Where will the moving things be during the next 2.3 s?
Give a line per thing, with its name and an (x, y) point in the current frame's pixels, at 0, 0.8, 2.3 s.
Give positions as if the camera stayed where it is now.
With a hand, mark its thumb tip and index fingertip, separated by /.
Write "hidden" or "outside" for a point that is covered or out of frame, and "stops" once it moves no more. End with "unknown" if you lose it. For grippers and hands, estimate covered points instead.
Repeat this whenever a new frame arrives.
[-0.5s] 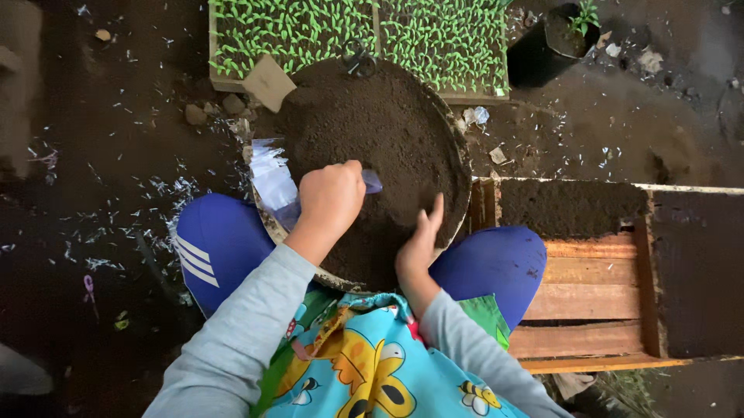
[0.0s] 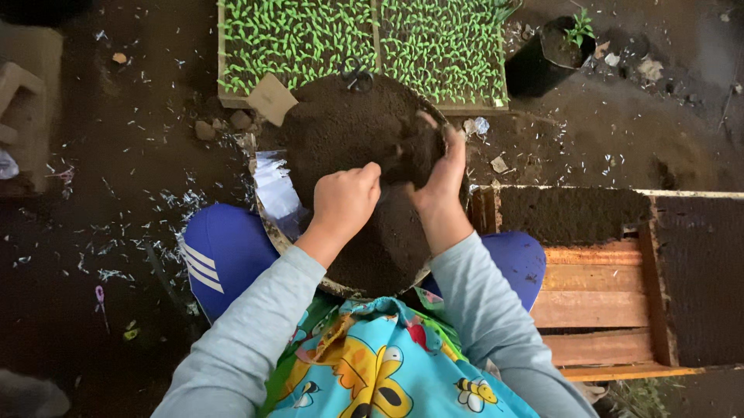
small plastic seedling bag: (379, 186) (371, 190) (471, 212)
left hand: (370, 178)/(372, 182) (364, 185)/(369, 184) (317, 237)/(305, 218)
right hand: (448, 121)/(421, 114) (398, 151)/(400, 133) (459, 219)/(468, 198)

